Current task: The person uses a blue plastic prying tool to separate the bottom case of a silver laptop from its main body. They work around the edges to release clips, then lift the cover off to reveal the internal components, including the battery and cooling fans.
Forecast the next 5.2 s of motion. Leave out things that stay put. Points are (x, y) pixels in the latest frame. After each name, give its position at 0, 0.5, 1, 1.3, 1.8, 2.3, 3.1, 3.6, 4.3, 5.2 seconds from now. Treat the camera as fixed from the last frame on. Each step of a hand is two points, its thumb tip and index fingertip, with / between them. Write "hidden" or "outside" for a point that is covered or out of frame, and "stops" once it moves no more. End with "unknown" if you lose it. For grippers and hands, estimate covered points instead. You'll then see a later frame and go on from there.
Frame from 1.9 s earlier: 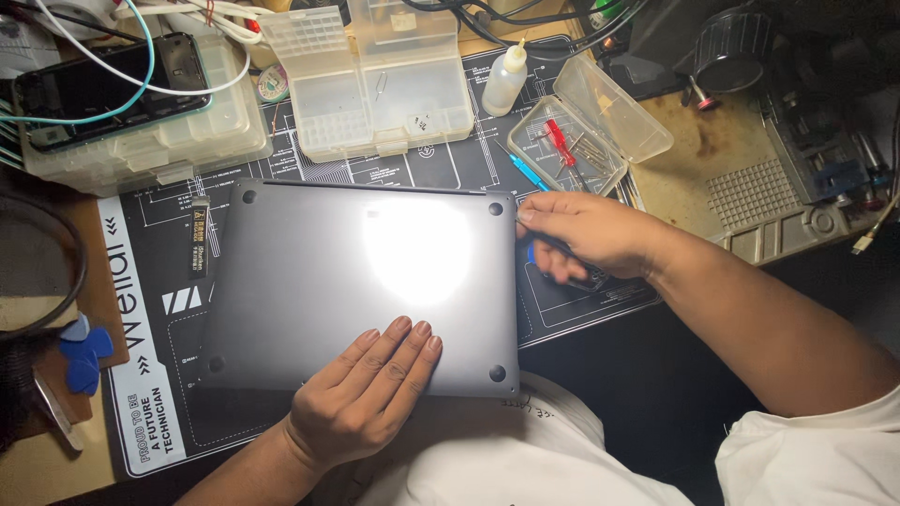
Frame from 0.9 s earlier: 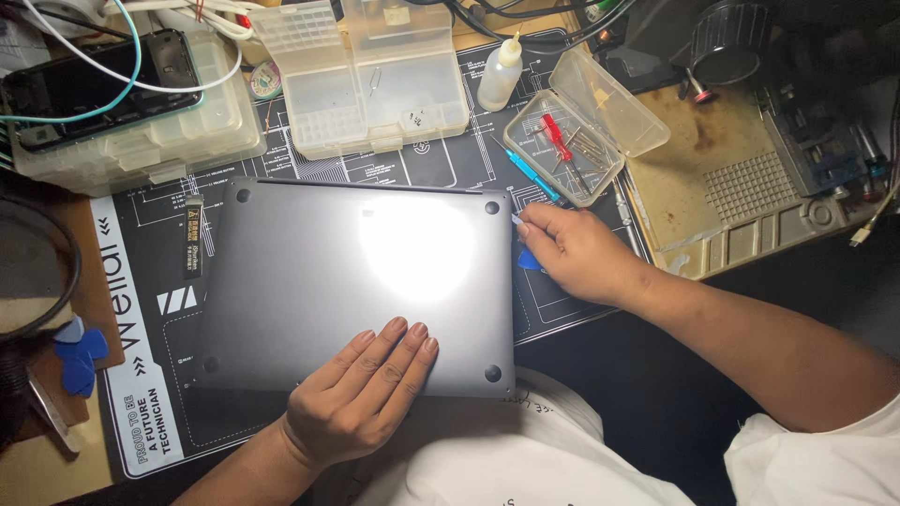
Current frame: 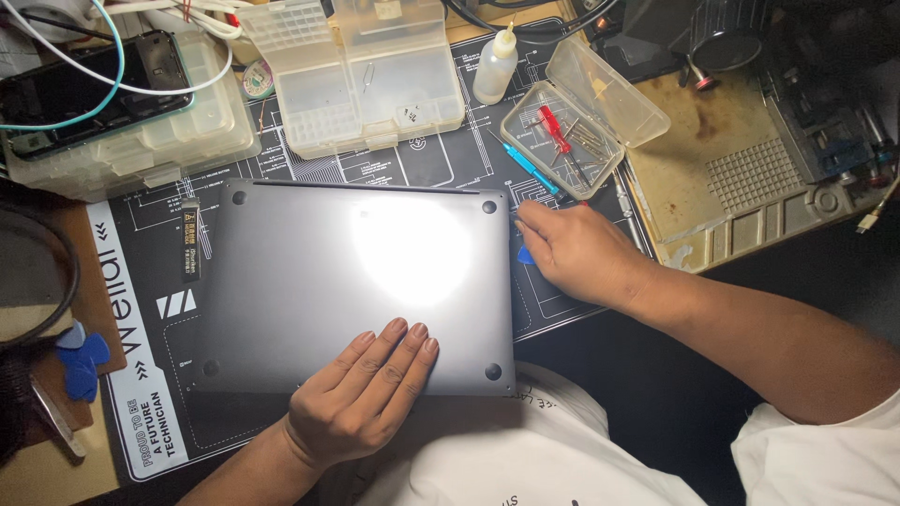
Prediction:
silver laptop bottom cover: (357, 287) (357, 287) (357, 287) (357, 287) (357, 287) (357, 287) (378, 288) (377, 287) (374, 287) (346, 256)
laptop main body: (357, 291) (357, 291) (357, 291) (357, 291) (357, 291) (357, 291) (378, 293) (377, 292) (375, 293) (367, 318)
dark metal tweezers: (517, 221) (518, 220) (523, 245) (540, 249) (573, 235) (548, 238) (548, 238) (548, 238) (548, 238) hidden
left hand: (412, 368)/(434, 344) (416, 361)/(436, 342) (413, 365)/(437, 342) (407, 379)/(436, 340) (430, 371)/(457, 332) (444, 339)/(462, 313) (295, 378)/(201, 347) (304, 371)/(206, 325) (292, 392)/(221, 321) (217, 345)/(154, 263)
right hand: (528, 230)/(542, 234) (531, 235)/(542, 233) (529, 244)/(540, 270) (559, 257)/(585, 277) (570, 229)/(572, 205) (543, 338)/(527, 275) (510, 342)/(533, 260) (516, 341)/(547, 255) (523, 332)/(551, 251) (545, 236)/(564, 180)

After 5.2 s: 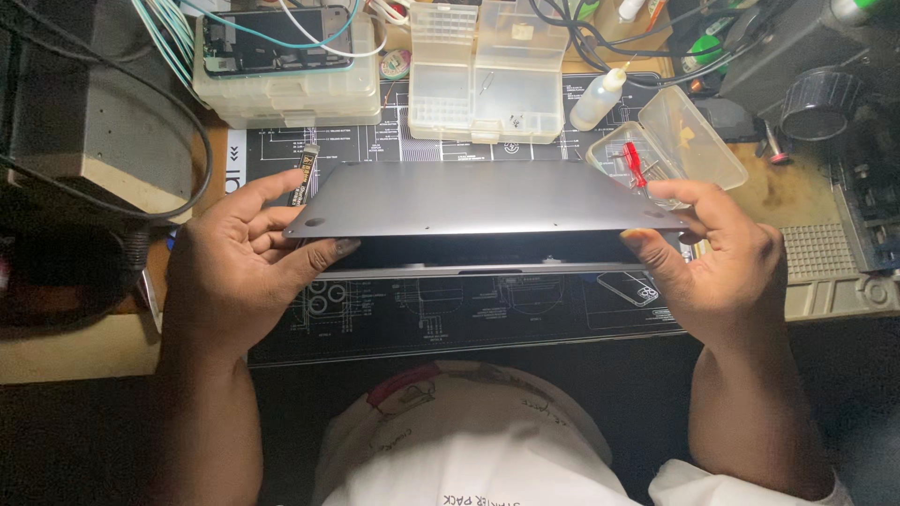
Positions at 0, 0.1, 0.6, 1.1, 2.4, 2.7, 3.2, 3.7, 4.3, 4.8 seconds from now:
left hand: (345, 247)/(309, 173) (347, 247)/(308, 172) (346, 251)/(300, 176) (345, 241)/(286, 161) (346, 249)/(285, 175) (348, 251)/(281, 177) (349, 251)/(284, 181) stops
right hand: (630, 234)/(653, 195) (631, 237)/(656, 198) (628, 239)/(655, 199) (638, 229)/(661, 188) (636, 237)/(656, 252) (637, 241)/(678, 276) (637, 241)/(646, 245) (639, 239)/(659, 263) (639, 238)/(666, 269) (641, 238)/(653, 252)

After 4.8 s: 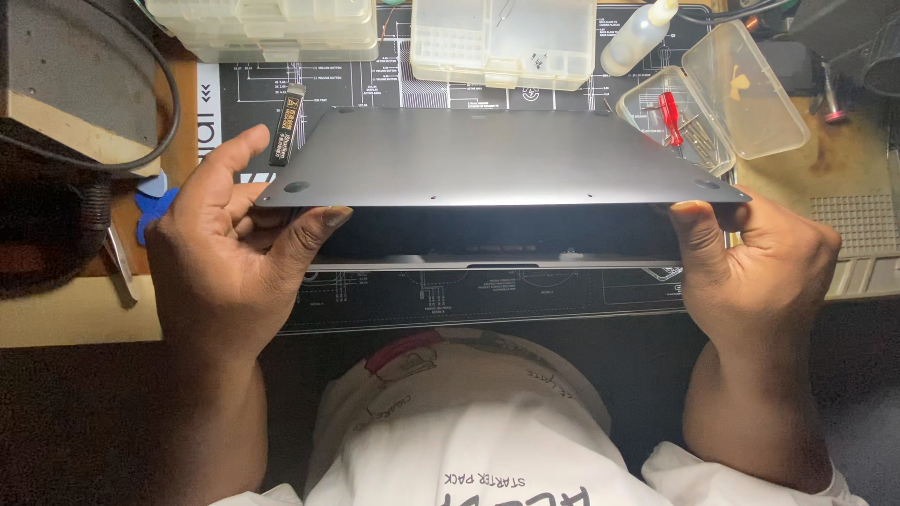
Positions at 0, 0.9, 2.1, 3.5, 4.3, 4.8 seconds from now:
silver laptop bottom cover: (489, 157) (469, 200) stops
laptop main body: (489, 238) (468, 209) (470, 203) (470, 193) stops
left hand: (340, 210)/(263, 133) (373, 312)/(327, 243) (392, 299)/(323, 234) (510, 289)/(512, 209) (410, 287)/(364, 200) (412, 286)/(375, 223)
right hand: (686, 211)/(691, 226) (592, 302)/(605, 275) (608, 270)/(604, 284) (608, 265)/(593, 291) (610, 268)/(609, 295) (605, 274)/(612, 300)

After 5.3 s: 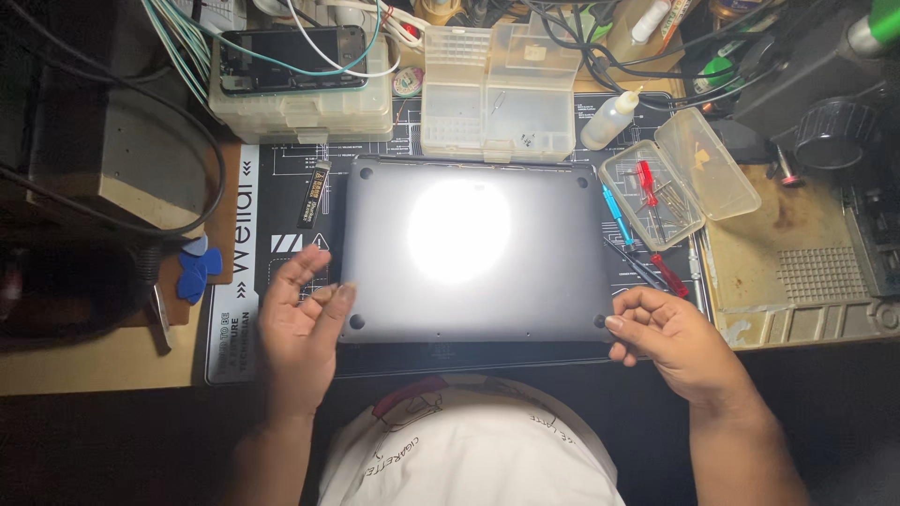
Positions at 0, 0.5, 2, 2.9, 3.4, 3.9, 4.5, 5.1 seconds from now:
silver laptop bottom cover: (475, 252) (457, 224) (691, 340) (658, 277) (571, 250) (496, 59) stops
left hand: (344, 294)/(314, 252) (321, 274)/(319, 249) (328, 278)/(333, 253) (331, 273)/(335, 251) (423, 297)/(435, 265) (343, 91)/(324, 70) (386, 161)/(355, 181) (363, 172)/(358, 164)
right hand: (612, 323)/(611, 319) (594, 302)/(593, 292) (831, 369)/(832, 348) (808, 314)/(790, 281) (741, 267)/(720, 242) (631, 119)/(646, 116) (624, 111)/(641, 112) (635, 107)/(649, 108)

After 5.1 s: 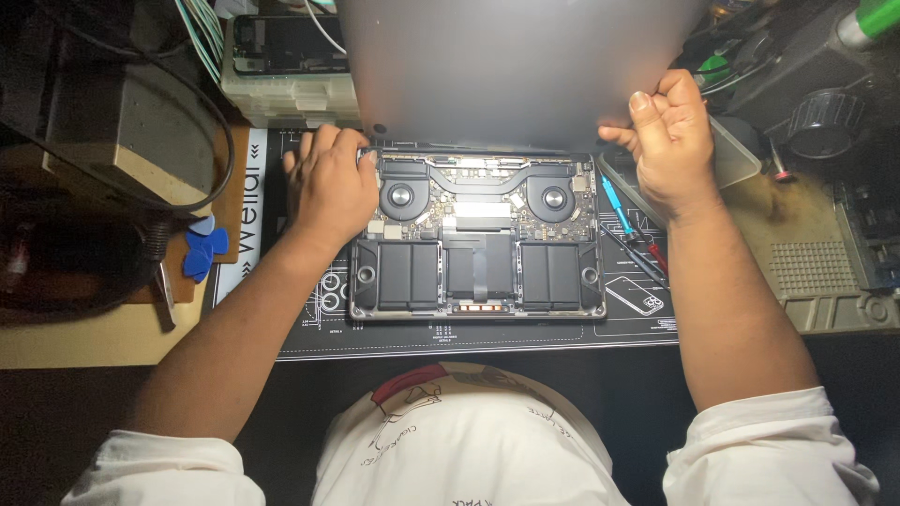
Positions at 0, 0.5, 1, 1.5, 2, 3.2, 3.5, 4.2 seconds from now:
silver laptop bottom cover: (509, 49) (494, 53) (484, 55) (487, 76) (468, 79) (487, 80) stops
laptop main body: (478, 233) (487, 252) (485, 254) (486, 282) (478, 283) stops
left hand: (369, 158)/(364, 151) (378, 192)/(356, 183) (498, 180)/(473, 167) (485, 197)/(479, 199) (394, 202)/(384, 163) (370, 146)/(355, 140) (345, 230)/(335, 189) (383, 373)/(365, 286)
right hand: (636, 98)/(649, 99) (623, 96)/(635, 100) (618, 99)/(622, 95) (610, 127)/(618, 130) (600, 131)/(600, 128) (606, 134)/(623, 116) (643, 223)/(646, 208) (591, 369)/(603, 308)

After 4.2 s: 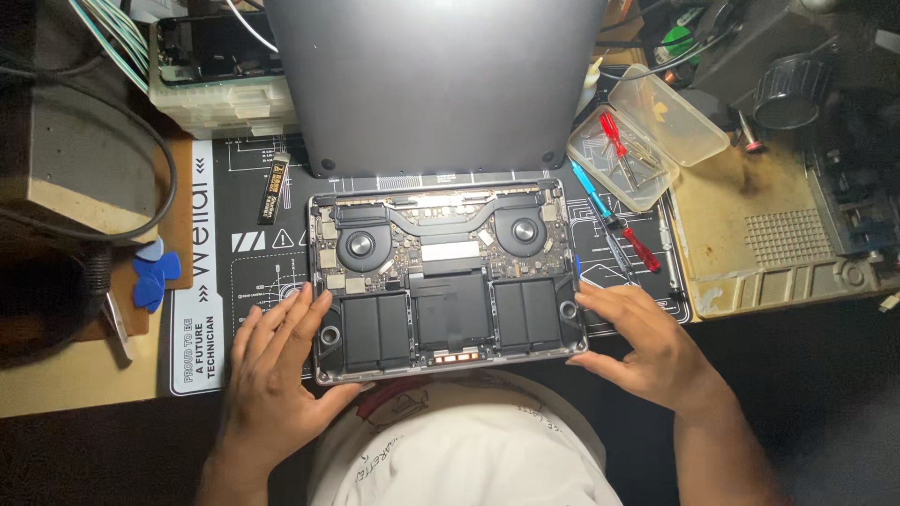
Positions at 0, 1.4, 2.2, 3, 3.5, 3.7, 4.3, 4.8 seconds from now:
light blue screwdriver: (589, 190) (588, 185) (597, 204) (623, 213) (591, 216) stops
left hand: (358, 387)/(328, 301) (334, 289)/(311, 237) (331, 287)/(308, 236) (303, 268)/(277, 223) (278, 101)/(250, 94) (283, 70)/(241, 34) (269, 43)/(266, 49) (295, 104)/(285, 115)
right hand: (572, 363)/(579, 300) (603, 211)/(604, 209) (615, 228)/(617, 219) (643, 226)/(653, 226) (613, 233)/(624, 241) (603, 200)/(616, 192) (557, 141)/(570, 119) (559, 128)/(570, 115)

